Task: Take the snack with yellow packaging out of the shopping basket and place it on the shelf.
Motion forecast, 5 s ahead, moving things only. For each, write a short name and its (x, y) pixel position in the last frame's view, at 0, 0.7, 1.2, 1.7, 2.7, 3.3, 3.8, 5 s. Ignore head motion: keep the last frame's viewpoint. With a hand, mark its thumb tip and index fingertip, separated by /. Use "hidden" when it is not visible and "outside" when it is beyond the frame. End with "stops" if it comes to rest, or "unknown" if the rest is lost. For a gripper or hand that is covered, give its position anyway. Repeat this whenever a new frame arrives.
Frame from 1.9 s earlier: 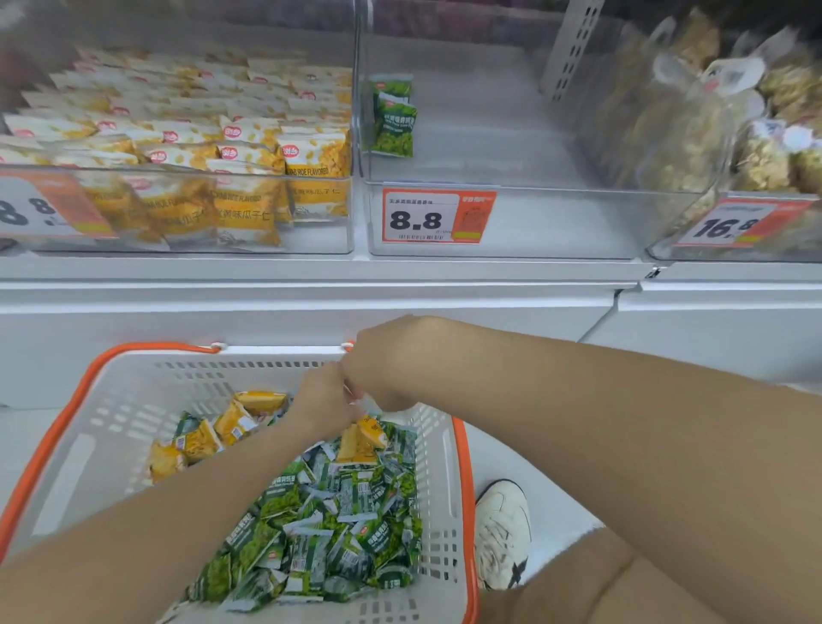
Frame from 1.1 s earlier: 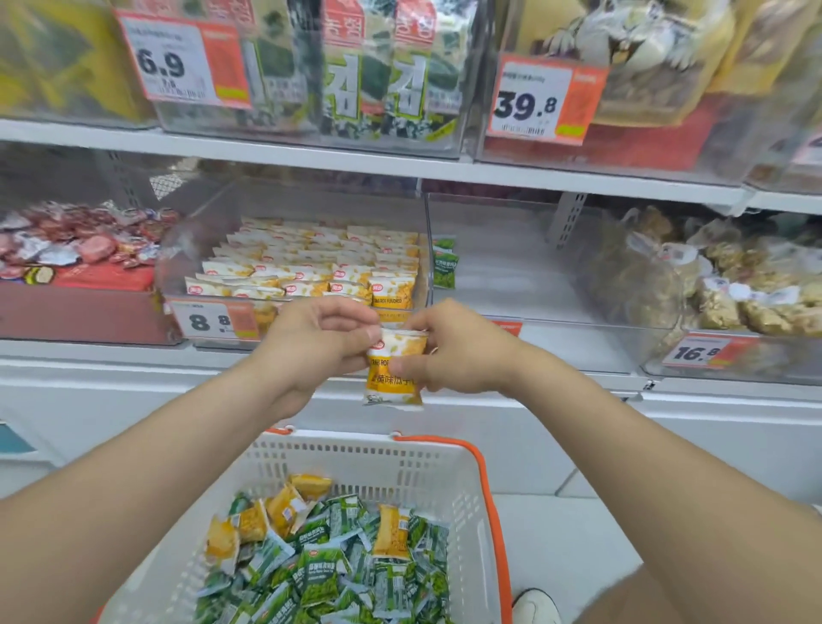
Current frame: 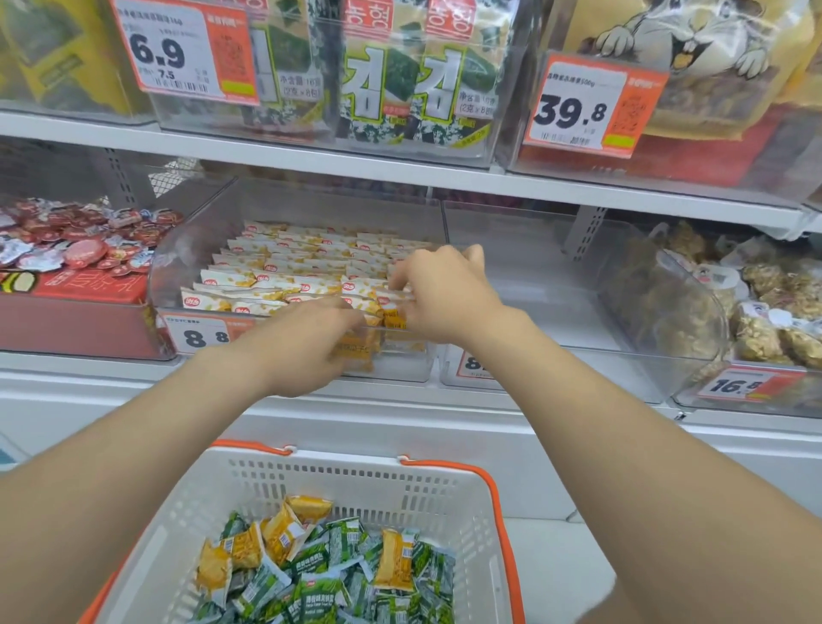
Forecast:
yellow snack packet: hidden hidden hidden hidden (376, 448) (385, 383) (410, 278) (396, 309)
left hand: (353, 362)/(364, 335) (341, 343)/(359, 305) (309, 494)/(299, 508) (262, 548)/(314, 521) (359, 425)/(367, 423) (359, 348)/(366, 360) (352, 299)/(364, 306) (384, 298)/(389, 303)
right hand: (411, 301)/(400, 295) (401, 286)/(394, 284) (366, 482)/(370, 482) (363, 466)/(363, 470) (359, 505)/(370, 432) (392, 411)/(385, 380) (416, 283)/(417, 256) (405, 339)/(407, 306)

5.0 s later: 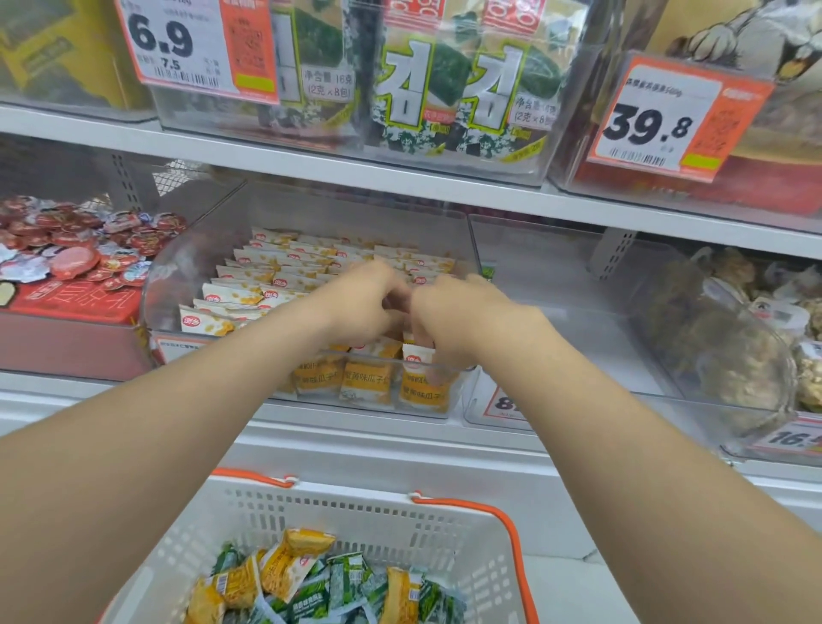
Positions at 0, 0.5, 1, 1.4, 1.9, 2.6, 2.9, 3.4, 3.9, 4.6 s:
yellow snack packet: (402, 596) (402, 596) (402, 596) (402, 596) (405, 595) (427, 558) (451, 528) (429, 427) (420, 307) (370, 355)
left hand: (405, 322)/(411, 329) (382, 333)/(370, 325) (414, 437)/(410, 429) (374, 587)/(376, 600) (377, 620)/(415, 608) (425, 588)/(440, 573) (451, 539)/(447, 496) (410, 460)/(415, 419) (353, 317)/(359, 324) (359, 330)/(364, 326)
right hand: (428, 371)/(433, 335) (433, 344)/(435, 332) (440, 557)/(439, 528) (487, 618)/outside (493, 601)/(488, 609) (476, 558)/(461, 561) (466, 558)/(497, 527) (426, 475)/(444, 439) (406, 320)/(413, 290) (369, 346)/(378, 338)

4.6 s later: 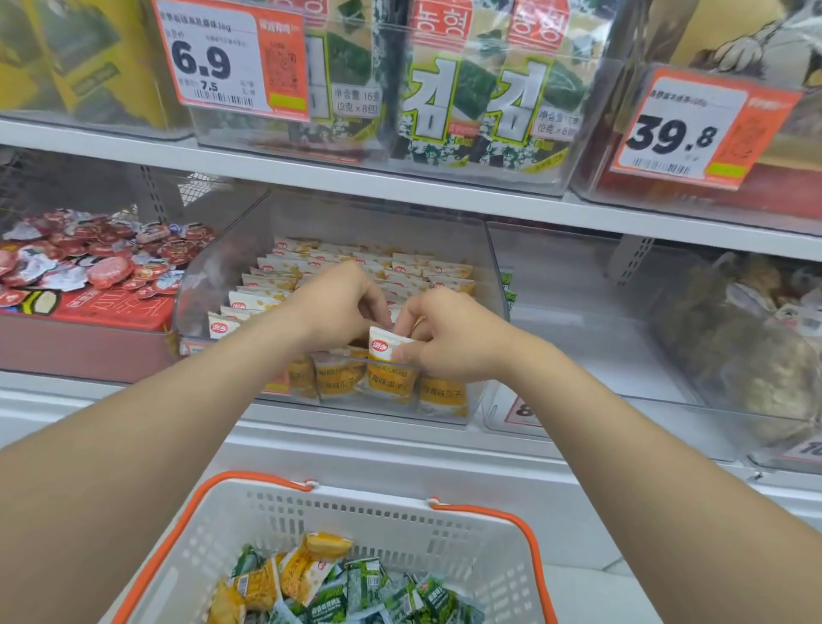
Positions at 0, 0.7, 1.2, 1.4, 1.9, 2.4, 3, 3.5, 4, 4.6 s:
yellow snack packet: (392, 362) (391, 375) (386, 381) stops
yellow snack packet: (226, 605) (226, 605) (226, 605) (226, 605) (226, 605) (274, 579) (344, 541) (393, 424) (400, 373) (374, 311)
left hand: (380, 336)/(385, 333) (383, 325)/(386, 334) (367, 324)/(345, 336) (343, 457)/(306, 462) (238, 582)/(244, 589) (230, 611)/(239, 614) (316, 506)/(317, 521) (364, 398)/(362, 429) (363, 349)/(362, 364) (339, 353)/(318, 343)
right hand: (391, 353)/(400, 345) (387, 348)/(395, 321) (411, 362)/(392, 371) (409, 491)/(415, 506) (367, 607)/(357, 617) (361, 592)/(348, 589) (391, 550)/(380, 510) (401, 426)/(386, 432) (401, 382)/(405, 356) (370, 320)/(380, 296)

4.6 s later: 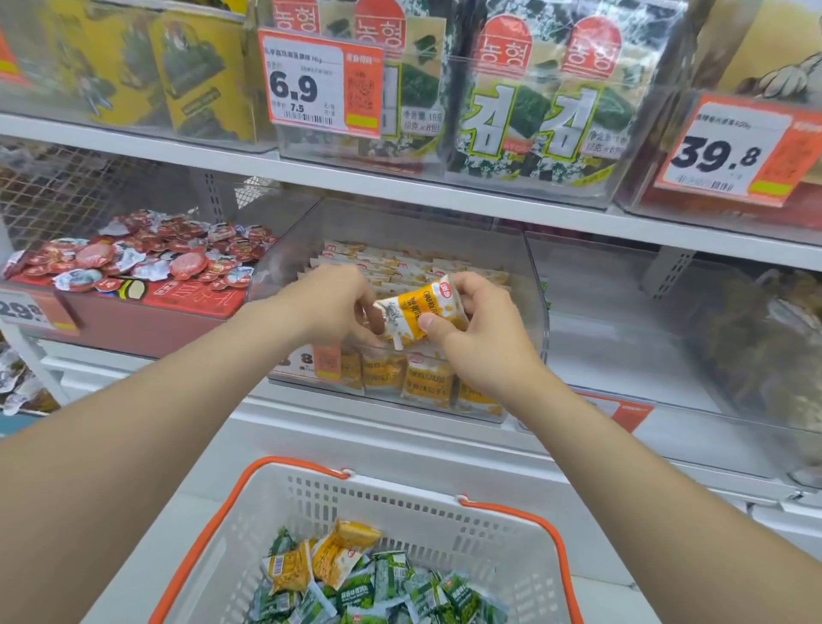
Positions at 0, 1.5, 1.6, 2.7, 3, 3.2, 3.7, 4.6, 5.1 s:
yellow snack packet: (421, 310) (381, 358) (381, 358) (377, 368) stops
yellow snack packet: (357, 534) (357, 534) (357, 534) (357, 534) (338, 545) (348, 553) (337, 497) (404, 321) (373, 301)
left hand: (386, 348)/(368, 337) (361, 331)/(361, 326) (373, 314)/(363, 321) (321, 494)/(296, 505) (332, 495)/(316, 503) (333, 483)/(324, 490) (303, 548)/(311, 462) (343, 316)/(342, 337) (321, 320)/(322, 301)
right hand: (420, 317)/(428, 296) (381, 366)/(378, 344) (390, 352)/(380, 337) (368, 576)/(344, 541) (371, 599)/(341, 566) (358, 575)/(344, 554) (335, 493)/(337, 491) (412, 327)/(407, 329) (372, 292)/(380, 285)

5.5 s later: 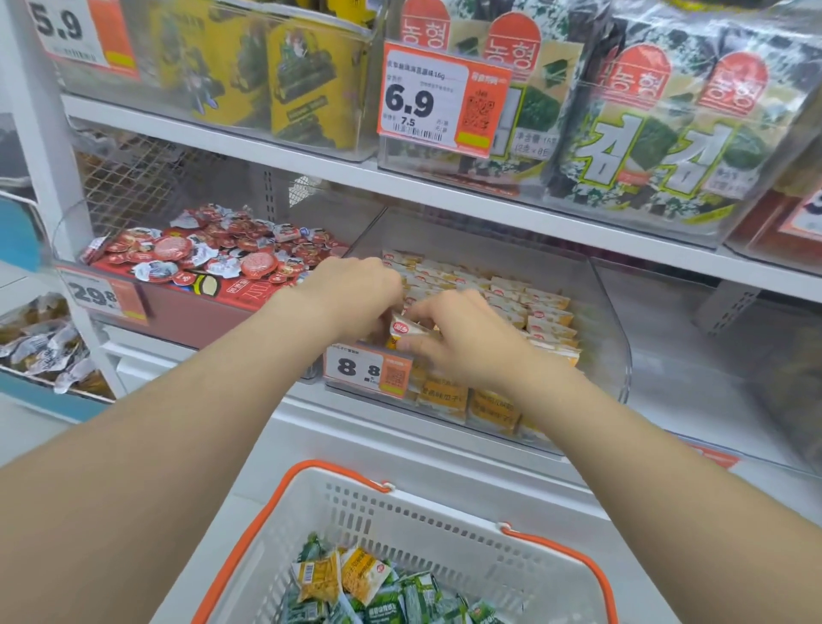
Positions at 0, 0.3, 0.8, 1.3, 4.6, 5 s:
yellow snack packet: (407, 333) (397, 345) (407, 355) (417, 374) stops
yellow snack packet: (363, 574) (363, 574) (363, 574) (363, 574) (355, 582) (380, 510)
left hand: (380, 318)/(394, 309) (372, 300)/(383, 298) (391, 320)/(398, 314) (379, 320)/(383, 327) (351, 484)/(356, 487) (383, 557)/(375, 449)
right hand: (394, 341)/(406, 337) (404, 342)/(402, 341) (418, 351)/(413, 347) (420, 377)/(417, 357) (357, 594)/(370, 597) (389, 479)/(367, 479)

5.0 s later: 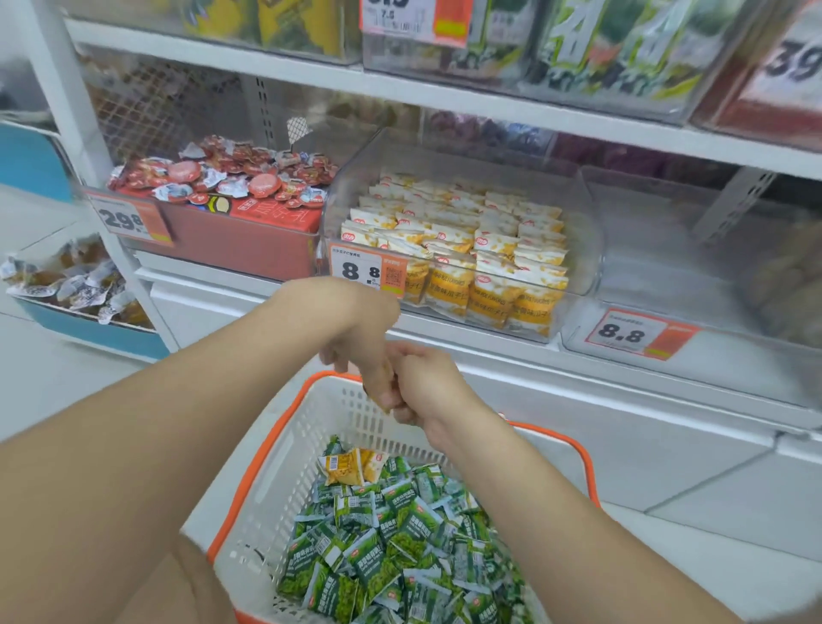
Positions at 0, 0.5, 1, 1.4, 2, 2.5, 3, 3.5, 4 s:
yellow snack packet: (388, 394) (425, 247) (425, 248) (441, 209) (379, 217) (360, 228) (356, 236) stops
left hand: (387, 406)/(379, 336) (427, 297)/(432, 231) (430, 209)/(429, 216) (365, 224)/(360, 214) (341, 220)/(360, 225) (338, 207)/(364, 218) (348, 203)/(350, 205) (351, 219)/(362, 219) (355, 232)/(347, 223)
right hand: (392, 359)/(374, 360) (420, 249)/(425, 242) (413, 259)/(419, 261) (424, 225)/(440, 210) (375, 227)/(400, 224) (358, 237)/(371, 237) (370, 240)/(383, 227) (366, 244)/(392, 232) (371, 240)/(368, 225)

